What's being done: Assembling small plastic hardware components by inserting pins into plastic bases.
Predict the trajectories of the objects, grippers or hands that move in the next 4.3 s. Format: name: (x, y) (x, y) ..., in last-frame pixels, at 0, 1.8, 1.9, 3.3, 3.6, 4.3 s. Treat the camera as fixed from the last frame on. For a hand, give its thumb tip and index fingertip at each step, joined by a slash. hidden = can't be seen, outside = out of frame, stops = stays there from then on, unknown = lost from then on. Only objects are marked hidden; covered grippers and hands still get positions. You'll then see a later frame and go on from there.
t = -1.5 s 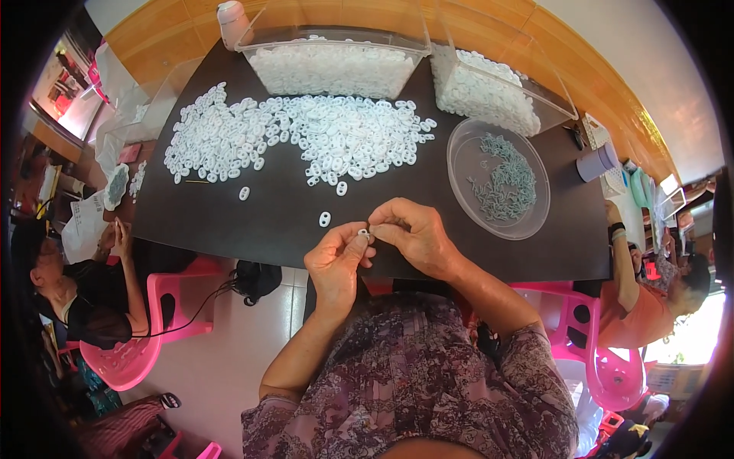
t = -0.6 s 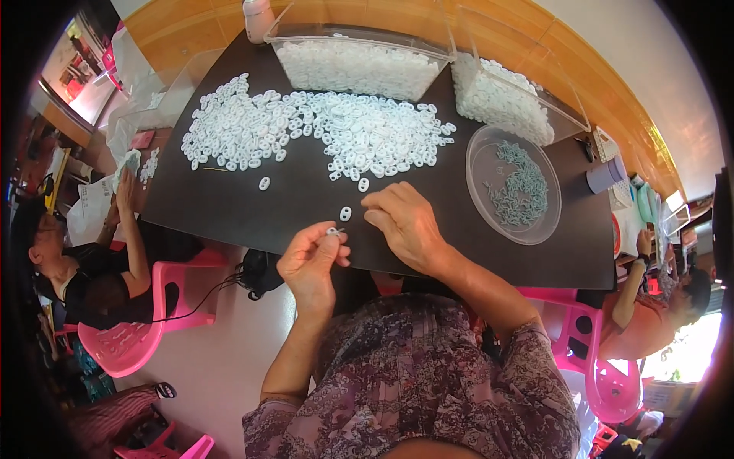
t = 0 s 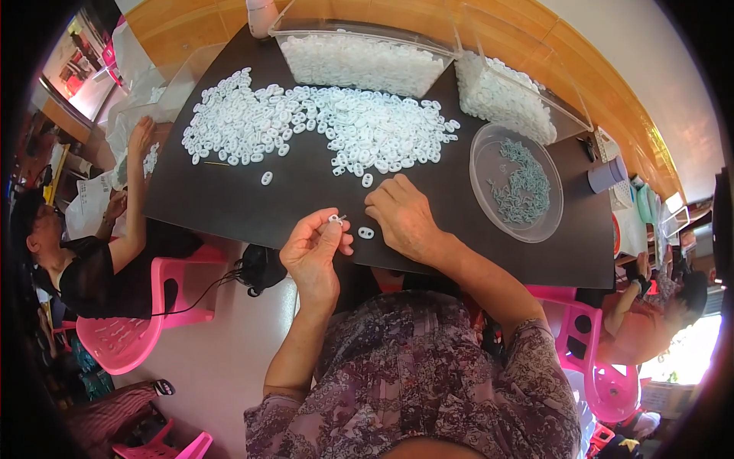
white oval plastic base: (334, 219) (372, 225) (374, 226) stops
white two-hole plastic piece: (366, 233) (394, 221) (394, 220) (379, 224) stops
small grey metal pin: (342, 218) (382, 223) (383, 223) hidden hidden hidden
left hand: (333, 220)/(333, 209) (372, 226)/(372, 216) (373, 226)/(373, 217) (372, 231)/(370, 218) (375, 229)/(373, 211) (366, 228)/(363, 213)
right hand: (374, 211)/(373, 205) (399, 216)/(393, 209) (399, 216)/(392, 209) (389, 222)/(382, 214) (391, 226)/(382, 215) (389, 233)/(385, 216)

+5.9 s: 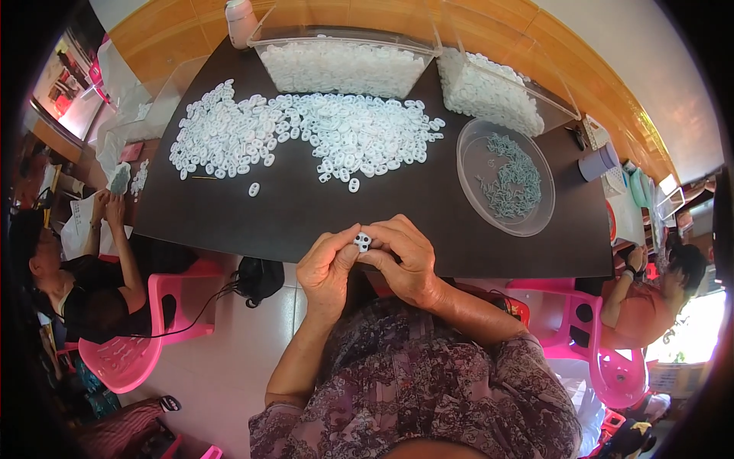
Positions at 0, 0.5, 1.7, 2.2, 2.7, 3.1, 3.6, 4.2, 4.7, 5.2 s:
left hand: (357, 246)/(356, 227) (359, 247)/(357, 232) (356, 248)/(354, 233) (354, 251)/(353, 234) (347, 247)/(350, 235) (349, 246)/(351, 232) (344, 244)/(347, 232) stops

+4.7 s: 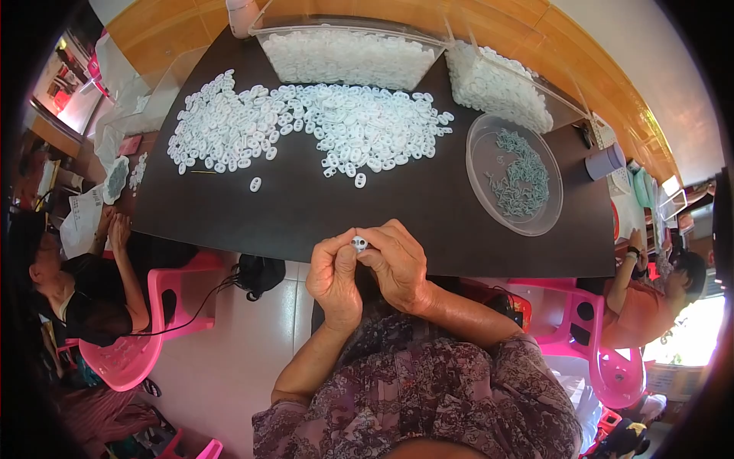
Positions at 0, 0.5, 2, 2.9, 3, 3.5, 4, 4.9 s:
white oval plastic base: (330, 172) (330, 172) (330, 172) hidden hidden hidden hidden (393, 219)
left hand: (348, 247)/(350, 234) (349, 246)/(352, 235) (347, 207)/(347, 195) (321, 174)/(307, 172) (321, 175)/(307, 174) (320, 176)/(307, 174) (326, 181)/(316, 182) (398, 223)/(394, 221)
right hand: (361, 251)/(363, 230) (361, 248)/(365, 229) (534, 81)/(538, 71) (495, 167)/(496, 162) (490, 174)/(491, 168) (487, 182)/(489, 176) (484, 196)/(485, 194) (485, 187)/(487, 186)

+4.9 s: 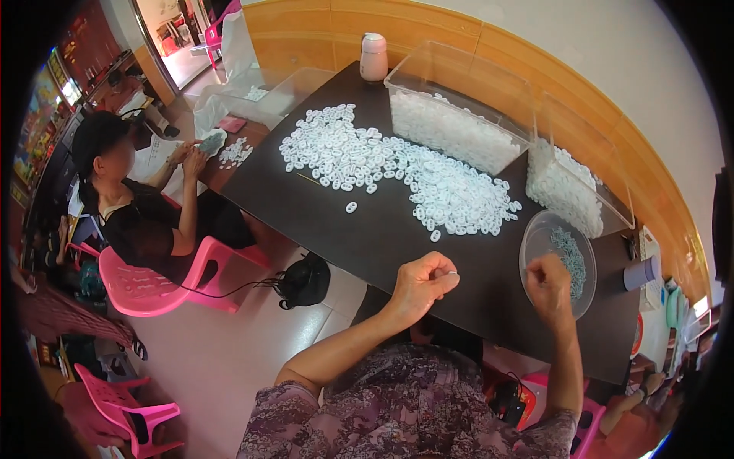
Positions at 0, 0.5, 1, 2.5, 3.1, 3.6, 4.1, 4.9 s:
white oval plastic base: (453, 274) (455, 280) (436, 271) (438, 284) (433, 281) (435, 283) (417, 265) (414, 262)
small grey metal pin: hidden hidden (442, 277) (439, 287) (435, 283) (429, 276) (423, 268) (420, 264)
left hand: (456, 277)/(453, 275) (457, 281)/(452, 276) (437, 271)/(438, 270) (436, 284)/(439, 283) (431, 281)/(435, 281) (431, 283)/(434, 282) (415, 265)/(419, 265) (413, 263)/(416, 261)
right hand: (531, 272)/(533, 271) (460, 293)/(465, 290) (449, 285)/(451, 282) (444, 292)/(444, 292) (441, 286)/(439, 288) (440, 287)/(439, 289) (448, 250)/(451, 249) (440, 249)/(447, 248)

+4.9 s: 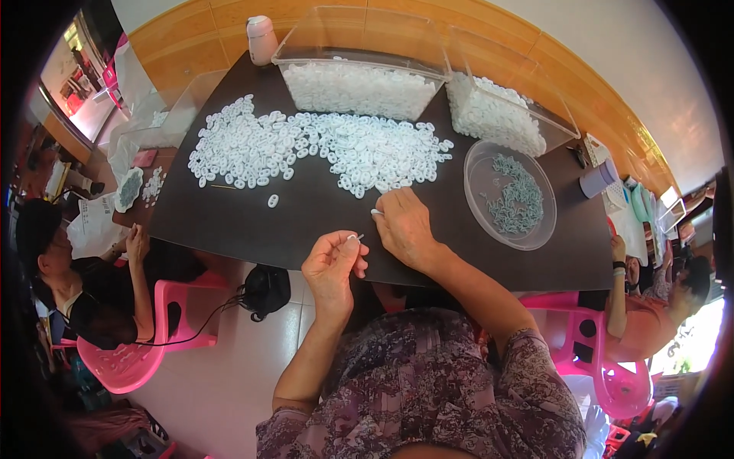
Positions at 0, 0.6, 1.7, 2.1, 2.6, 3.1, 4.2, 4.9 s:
white oval plastic base: (352, 238) (366, 244) (366, 246) (367, 246) (367, 246) (367, 245) (374, 248) (375, 245)
white two-hole plastic piece: (376, 212) (381, 233) (378, 236) stops
small grey metal pin: (360, 236) (374, 242) (373, 243) (373, 244) hidden hidden hidden hidden
left hand: (352, 238)/(355, 235) (366, 244)/(365, 235) (367, 247)/(366, 240) (369, 248)/(367, 240) (366, 248)/(366, 242) (367, 248)/(364, 238) (363, 245)/(366, 233) (370, 247)/(369, 229)
right hand: (377, 213)/(384, 210) (387, 231)/(383, 224) (384, 232)/(380, 228) (383, 233)/(379, 230) (380, 235)/(377, 231) (379, 240)/(376, 237) (379, 253)/(372, 233) (383, 248)/(378, 228)

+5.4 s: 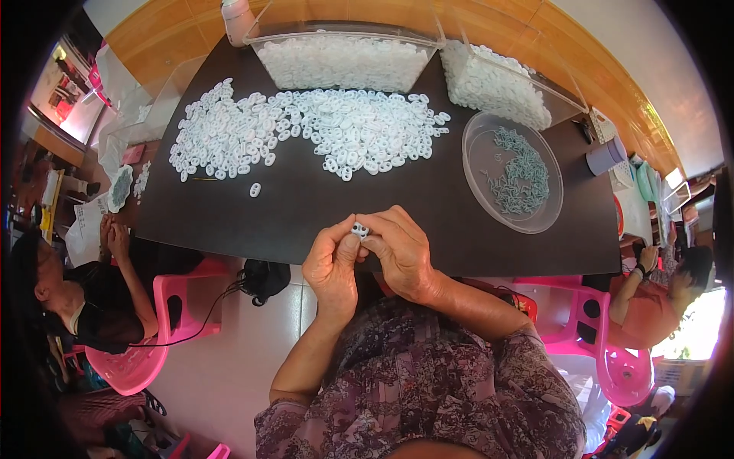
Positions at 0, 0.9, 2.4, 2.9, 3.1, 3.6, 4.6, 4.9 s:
white oval plastic base: hidden hidden hidden hidden hidden (356, 205) (383, 236) (379, 236)
left hand: (354, 236)/(355, 220) (344, 240)/(348, 226) (315, 178)/(325, 161) (322, 176)/(321, 164) (323, 173)/(319, 166) (354, 206)/(351, 197) (381, 234)/(380, 232) (376, 233)/(376, 232)
right hand: (369, 238)/(364, 218) (357, 245)/(361, 224) (529, 81)/(530, 71) (526, 71)/(526, 62) (527, 85)/(528, 76) (484, 178)/(484, 174) (485, 180)/(488, 178) (487, 177)/(490, 176)

